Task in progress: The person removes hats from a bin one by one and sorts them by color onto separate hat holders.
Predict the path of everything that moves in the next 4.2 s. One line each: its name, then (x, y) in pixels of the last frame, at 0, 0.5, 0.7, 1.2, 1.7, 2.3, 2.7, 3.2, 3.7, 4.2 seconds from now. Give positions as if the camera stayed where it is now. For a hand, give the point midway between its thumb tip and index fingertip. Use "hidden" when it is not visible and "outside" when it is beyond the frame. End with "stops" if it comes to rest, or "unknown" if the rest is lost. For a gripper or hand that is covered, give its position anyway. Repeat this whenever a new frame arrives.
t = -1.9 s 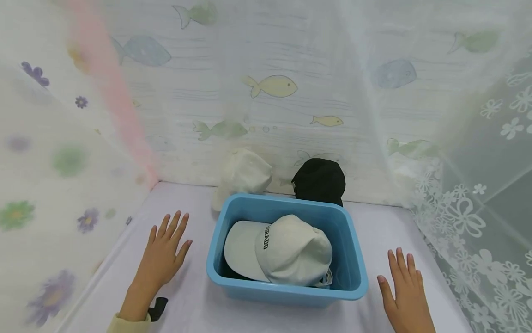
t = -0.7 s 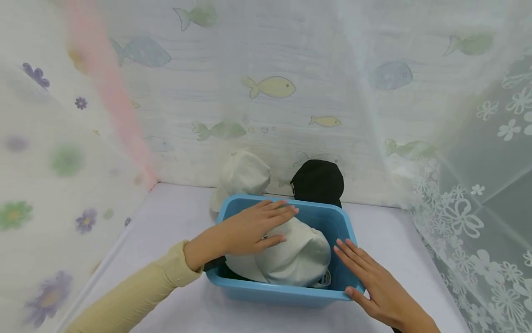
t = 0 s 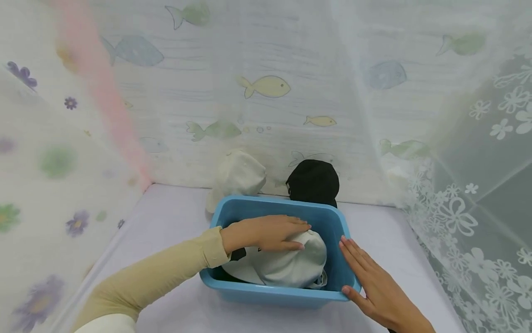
white baseball cap with black lettering: (281, 259) (280, 259) (280, 259) (279, 258) (279, 255) (280, 253) (279, 251) (282, 242) (282, 232) (270, 194)
left hand: (305, 237) (304, 244) (302, 244) (298, 244) (298, 233) (294, 228) (292, 224) (289, 209) (282, 196) (268, 154)

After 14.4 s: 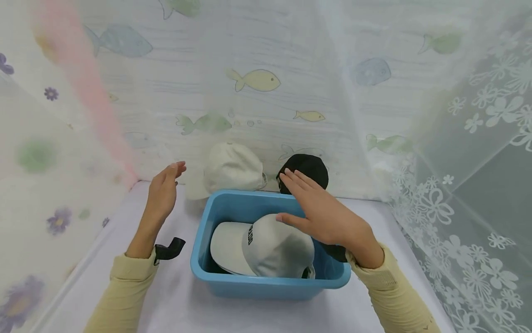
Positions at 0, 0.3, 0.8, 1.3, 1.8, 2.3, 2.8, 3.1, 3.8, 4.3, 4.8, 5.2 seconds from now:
left hand: (177, 162) (188, 154) (223, 158) (266, 174) (285, 192) (295, 217) (289, 227) (289, 237) (290, 241) (290, 235) (290, 229) (287, 225)
right hand: (277, 196) (288, 216) (303, 232) (312, 251) (323, 258) stops

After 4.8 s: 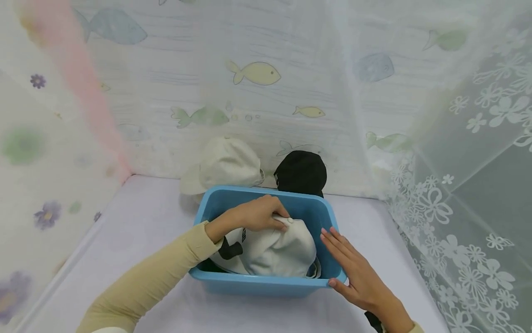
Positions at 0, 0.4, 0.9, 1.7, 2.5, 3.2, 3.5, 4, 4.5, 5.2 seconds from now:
white baseball cap with black lettering: (269, 247) (272, 245) (273, 242) (274, 233) (270, 221) (263, 163) (247, 151) (240, 148) (232, 158) (229, 163)
left hand: (288, 227) (285, 224) (284, 217) (281, 203) (275, 184) (260, 124) (244, 113) (234, 118) (233, 126) (232, 140)

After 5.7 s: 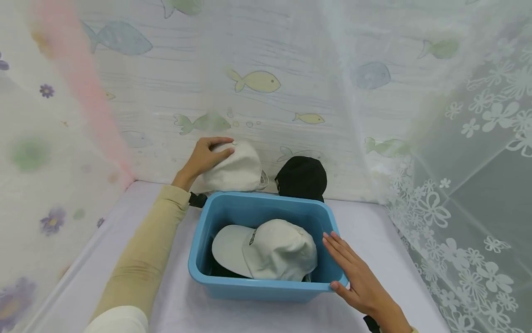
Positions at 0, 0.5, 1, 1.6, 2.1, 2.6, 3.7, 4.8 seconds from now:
white baseball cap with black lettering: (229, 168) (228, 168) (227, 167) (227, 167) (227, 167) (225, 165) (225, 162) (223, 158)
left hand: (231, 146) (226, 143) (213, 150) (187, 155) (173, 177) (186, 178) (188, 170) (187, 164)
right hand: (323, 259) (322, 258) (315, 250) (278, 180) (259, 162) (256, 165) (250, 162) (251, 156)

